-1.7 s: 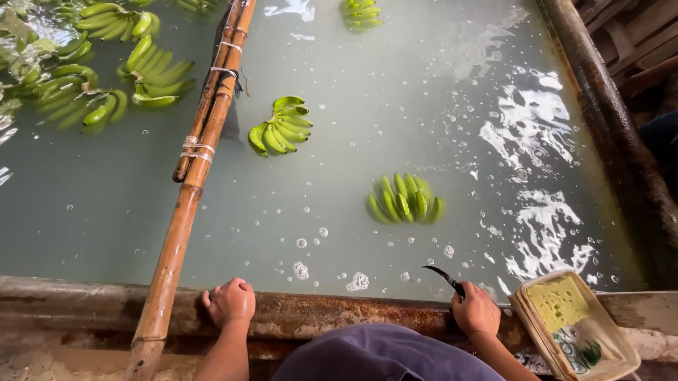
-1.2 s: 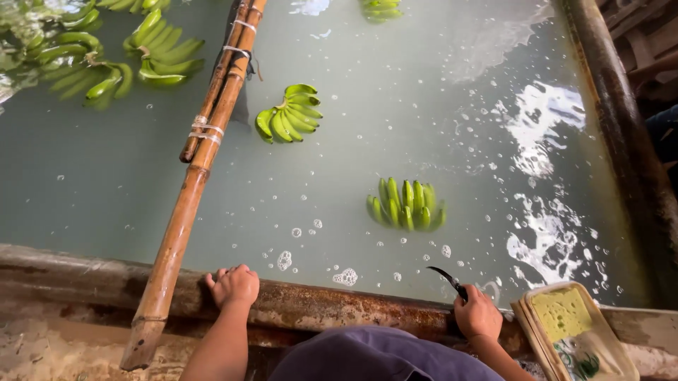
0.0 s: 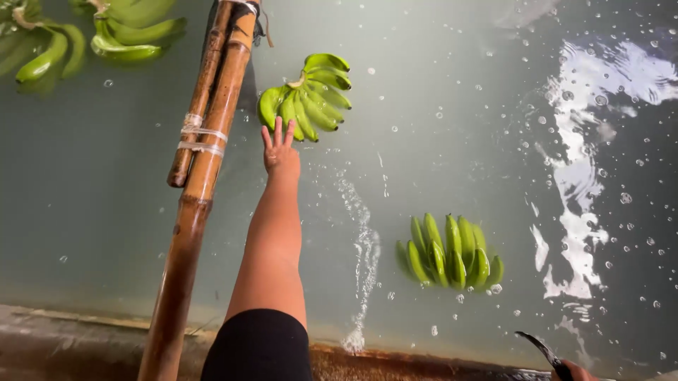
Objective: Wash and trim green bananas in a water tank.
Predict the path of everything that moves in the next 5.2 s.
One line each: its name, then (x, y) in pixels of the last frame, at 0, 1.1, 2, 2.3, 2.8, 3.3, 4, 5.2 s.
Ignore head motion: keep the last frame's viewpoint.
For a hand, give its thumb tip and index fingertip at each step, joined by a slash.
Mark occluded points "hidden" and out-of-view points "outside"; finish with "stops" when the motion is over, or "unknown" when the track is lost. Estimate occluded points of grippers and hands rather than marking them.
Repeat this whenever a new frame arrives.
curved black knife: (545, 351) (552, 341) (565, 341) (573, 342) (572, 342) (438, 284) hidden (381, 300)
green banana bunch: (306, 98) (318, 154) (345, 218) (339, 231) (324, 248) (341, 271) (338, 261) (362, 256)
left hand: (291, 158)/(287, 151) (341, 203)/(337, 185) (311, 214)/(326, 214) (296, 233)/(323, 225) (289, 259)/(303, 251) (332, 258)/(330, 269) (350, 263)/(339, 261) (350, 259)/(342, 258)
right hand: (555, 359)/(563, 354) (560, 358)/(568, 345) (574, 359)/(580, 354) (581, 360)/(589, 359) (580, 360)/(587, 357) (440, 303)/(441, 299) (379, 314)/(360, 281) (368, 304)/(385, 302)

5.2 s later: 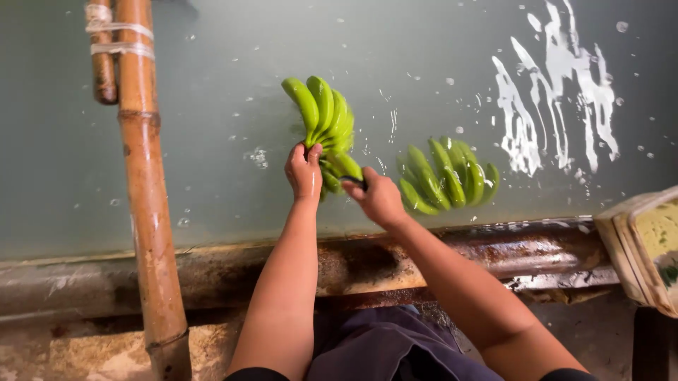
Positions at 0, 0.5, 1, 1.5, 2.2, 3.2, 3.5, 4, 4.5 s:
curved black knife: (354, 181) (404, 210) (580, 310) (534, 348) (536, 344) hidden hidden (538, 205) (536, 208)
green banana bunch: (323, 125) (359, 106) (307, 127) (356, 151) stops
green banana bunch: (447, 176) (447, 176) (447, 176) (447, 176) (447, 176) (447, 176) (550, 144) (549, 110) (641, 84)
single green banana: (344, 166) (394, 184) (557, 283) (526, 343) (522, 337) hidden hidden hidden hidden
left hand: (318, 144)/(310, 145) (342, 142)/(331, 136) (263, 160)/(261, 148) (345, 133)/(332, 114) (432, 181)/(395, 176) (321, 148)/(340, 150) (393, 137)/(398, 142) (405, 133)/(395, 126) (410, 158)/(418, 151)
right hand: (341, 186)/(358, 183) (389, 209)/(405, 202) (559, 309)/(556, 305) (520, 353)/(519, 358) (524, 344)/(523, 349) (593, 340)/(591, 338) (585, 251)/(583, 236) (545, 208)/(549, 203) (543, 212)/(546, 207)

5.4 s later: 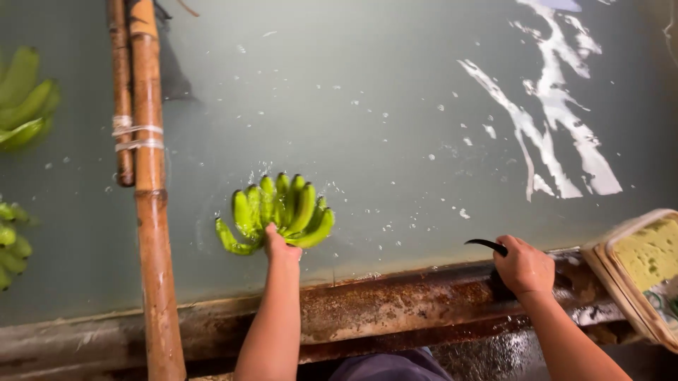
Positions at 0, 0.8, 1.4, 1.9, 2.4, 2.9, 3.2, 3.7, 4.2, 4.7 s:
green banana bunch: (274, 214) outside outside outside outside outside outside outside outside hidden
left hand: (272, 220)/(282, 214) (271, 268)/(256, 255) (260, 272)/(258, 273) (259, 272)/(260, 271) (261, 267)/(262, 268) stops

